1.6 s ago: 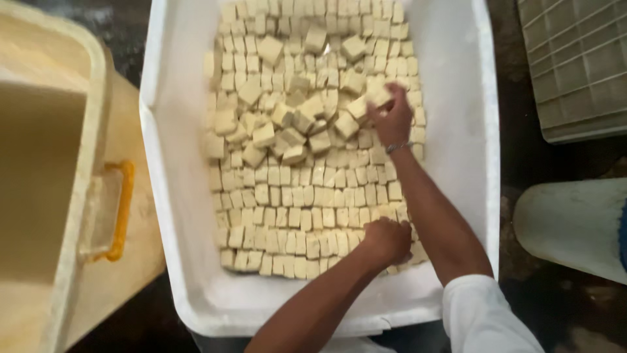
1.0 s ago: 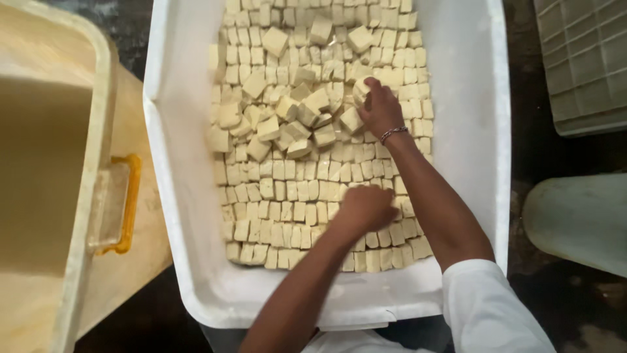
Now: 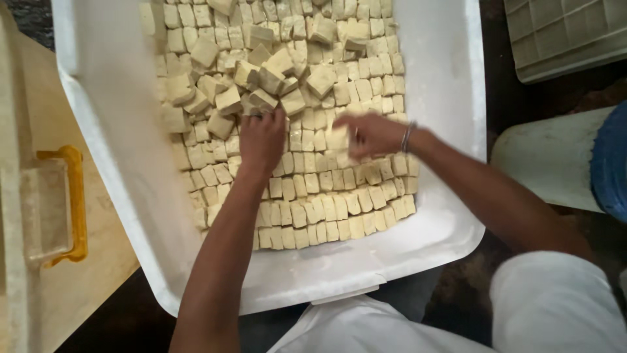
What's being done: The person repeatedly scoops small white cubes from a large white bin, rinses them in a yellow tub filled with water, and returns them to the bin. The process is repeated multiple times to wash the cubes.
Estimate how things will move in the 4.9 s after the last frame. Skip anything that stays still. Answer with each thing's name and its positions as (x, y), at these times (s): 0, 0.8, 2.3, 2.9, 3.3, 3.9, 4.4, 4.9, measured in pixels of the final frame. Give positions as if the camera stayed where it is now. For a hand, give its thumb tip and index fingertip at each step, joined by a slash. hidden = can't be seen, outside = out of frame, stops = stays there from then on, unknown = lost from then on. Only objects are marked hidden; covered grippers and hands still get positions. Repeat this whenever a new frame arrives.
bunch of white tofu cubes: (338, 137) (369, 177) hidden hidden hidden hidden hidden hidden
white tofu cube: (263, 101) (425, 198) hidden hidden hidden hidden hidden hidden
bunch of white tofu cubes: hidden hidden (335, 57) (302, 53) (308, 67) (335, 188) (363, 196) (345, 195)
bunch of white tofu cubes: hidden hidden (287, 59) (265, 80) (274, 115) (289, 131) (339, 186) hidden
left hand: (278, 125)/(276, 113) (357, 188)/(358, 177) (287, 57)/(278, 64) (275, 83)/(259, 80) (277, 122)/(263, 110) (294, 138)/(285, 114) (341, 192)/(332, 183) (333, 208)/(326, 198)
right hand: (350, 156)/(338, 132) (375, 189)/(374, 178) (328, 76)/(336, 59) (305, 75)/(297, 48) (309, 88)/(310, 51) (341, 202)/(330, 189) (366, 204)/(350, 192) (350, 187)/(344, 181)

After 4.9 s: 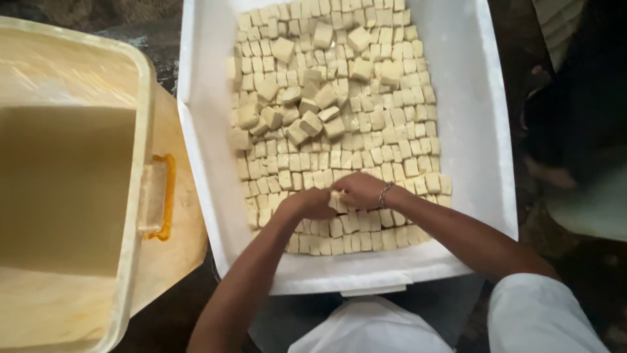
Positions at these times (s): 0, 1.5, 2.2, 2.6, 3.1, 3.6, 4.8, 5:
bunch of white tofu cubes: (311, 124) (306, 111) (274, 201) (276, 197) hidden hidden hidden hidden
white tofu cube: (239, 139) hidden hidden hidden (272, 177) (270, 182) hidden hidden
bunch of white tofu cubes: hidden (317, 89) (317, 89) (317, 89) (317, 89) (317, 89) (315, 104) (292, 115)
left hand: (329, 214)/(325, 208) (245, 123)/(248, 120) (241, 155)/(245, 145) (275, 192)/(258, 178) (281, 194)/(278, 195) (280, 192)/(277, 193) (180, 178)/(176, 171) (164, 195)/(163, 190)
right hand: (341, 193)/(337, 190) (301, 121)/(308, 104) (283, 212)/(275, 203) (290, 202)/(272, 189) (278, 200)/(280, 192) (281, 196)/(277, 192) (310, 114)/(307, 102) (282, 130)/(278, 114)

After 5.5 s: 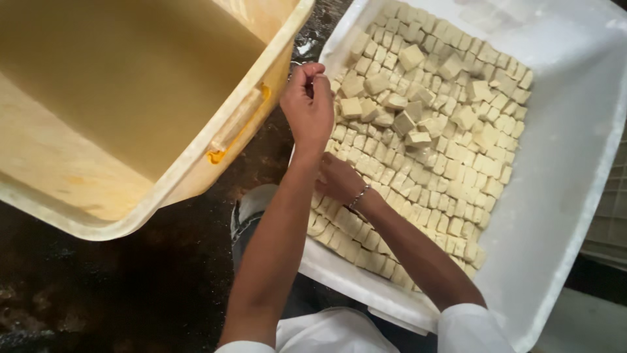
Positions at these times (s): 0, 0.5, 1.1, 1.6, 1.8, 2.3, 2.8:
white tofu cube: (485, 136) (485, 136) (485, 136) (509, 154) (520, 139) (472, 144) (445, 149)
left hand: (319, 77)/(322, 70) (376, 73)/(380, 64) (466, 128)/(464, 122) (475, 124)/(479, 111) (465, 133)/(466, 122) (459, 136)/(460, 126) (454, 132)/(442, 115)
right hand: (313, 184)/(310, 164) (337, 160)/(335, 155) (460, 166)/(475, 156) (551, 166)/(580, 169) (573, 160)/(601, 157) (533, 172)/(565, 166) (488, 183)/(505, 169)

